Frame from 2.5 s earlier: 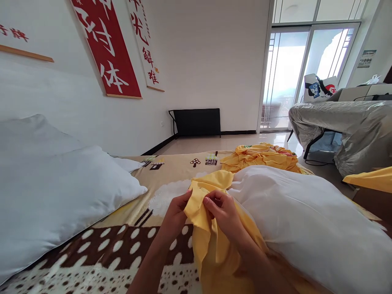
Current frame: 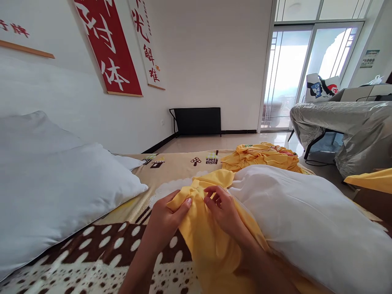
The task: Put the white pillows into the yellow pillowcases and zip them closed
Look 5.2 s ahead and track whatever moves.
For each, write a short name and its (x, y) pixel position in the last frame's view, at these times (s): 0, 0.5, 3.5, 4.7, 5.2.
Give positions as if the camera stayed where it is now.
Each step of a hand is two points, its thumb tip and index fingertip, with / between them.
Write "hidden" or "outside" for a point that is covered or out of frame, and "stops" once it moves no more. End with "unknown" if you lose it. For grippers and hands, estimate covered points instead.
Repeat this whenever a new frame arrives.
yellow pillowcase with rabbit print: (211, 233) (211, 237) (199, 228) (188, 247) (190, 231)
left hand: (193, 200)/(191, 205) (190, 213)/(185, 219) unknown
right hand: (205, 199)/(203, 196) (203, 204)/(203, 207) (264, 269)/(253, 250) (229, 246)/(233, 251) (227, 224)/(227, 227)

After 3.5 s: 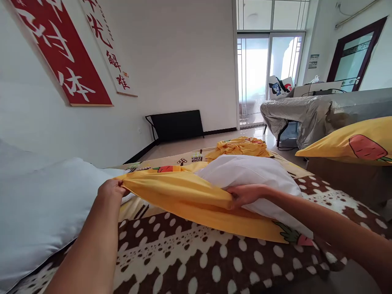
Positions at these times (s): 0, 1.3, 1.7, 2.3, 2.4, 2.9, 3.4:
yellow pillowcase with rabbit print: (190, 198) (183, 212) (184, 208) (180, 209) (178, 214) (171, 212) (169, 214)
right hand: (235, 211)/(229, 204) (212, 206)/(216, 208) (210, 195)/(212, 199) (210, 210)/(202, 210) (209, 213)/(200, 214) (204, 230)/(200, 228) unknown

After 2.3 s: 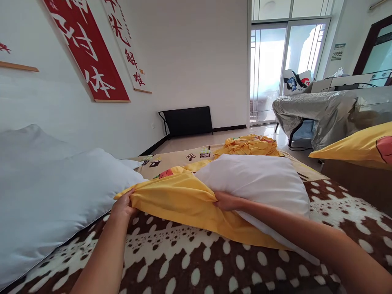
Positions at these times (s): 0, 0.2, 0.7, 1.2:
yellow pillowcase with rabbit print: (187, 202) (185, 206) (178, 203) (177, 205)
left hand: (136, 190)/(140, 187) (130, 198)/(139, 192) (188, 213)/(185, 207) (195, 212)/(194, 207)
right hand: (215, 205)/(207, 205) (214, 208)/(205, 208) (208, 224)/(205, 222) unknown

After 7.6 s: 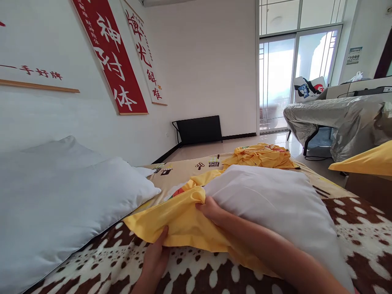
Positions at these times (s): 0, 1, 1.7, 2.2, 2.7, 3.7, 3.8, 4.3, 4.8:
yellow pillowcase with rabbit print: (184, 220) (194, 225) (188, 228) (192, 239) (173, 238) (176, 208) (171, 204) (221, 179) (234, 189)
white pillow: (279, 208) (279, 208) (270, 216) (263, 208) (265, 203) (272, 218) (272, 208) (293, 170) (312, 196)
left hand: (169, 228)/(166, 222) (162, 231)/(160, 226) (168, 246)/(163, 256) (192, 201)/(193, 203) (191, 169)/(194, 166) (221, 151)/(222, 148) (225, 146)/(228, 143) (255, 177)/(256, 173) (245, 214)/(247, 199)
right hand: (192, 208)/(194, 206) (219, 210)/(224, 209) (237, 166)/(235, 160) (238, 168)/(238, 165) (229, 193)/(223, 191) (228, 206)/(214, 197) (235, 173)/(227, 172) (269, 180)/(260, 178) (274, 189)/(263, 185)

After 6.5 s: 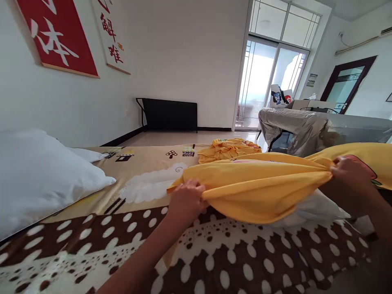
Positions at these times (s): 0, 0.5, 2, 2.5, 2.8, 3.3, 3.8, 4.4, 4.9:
yellow pillowcase with rabbit print: (257, 188) (271, 189) (265, 171) (264, 171) (262, 170) (252, 175) (258, 168) (257, 175) (258, 173)
left hand: (200, 199)/(201, 200) (210, 184)/(214, 186) (208, 181)/(205, 180) (205, 184)/(210, 181) (209, 182)/(210, 188) (187, 167)/(188, 170) (194, 176)/(196, 176) (198, 191)/(204, 196) (205, 187)/(204, 196)

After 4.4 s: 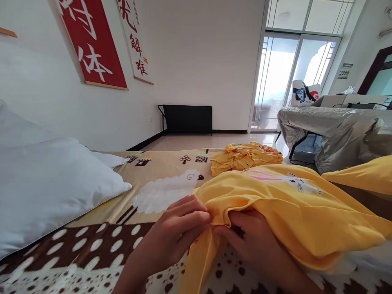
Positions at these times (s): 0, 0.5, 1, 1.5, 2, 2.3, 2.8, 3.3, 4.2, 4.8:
yellow pillowcase with rabbit print: (288, 208) (291, 208) (291, 209) (290, 208) (290, 206) (293, 207) (293, 207) (291, 207) (294, 207) (301, 206)
left hand: (204, 225)/(211, 233) (213, 222)/(212, 233) (205, 218)/(211, 225) (211, 224)/(213, 219) (204, 205)/(207, 210) (215, 213)/(211, 213) (208, 207)/(209, 210) (206, 197)/(204, 198) (205, 205)/(204, 212) (197, 209)/(199, 214)
right hand: (218, 225)/(223, 234) (227, 216)/(225, 219) (215, 223)/(214, 223) (225, 215)/(229, 225) (217, 224)/(212, 216) (216, 213)/(215, 212) (218, 217)/(216, 221) (220, 215)/(219, 220) (236, 194)/(233, 196) (250, 186)/(244, 179)

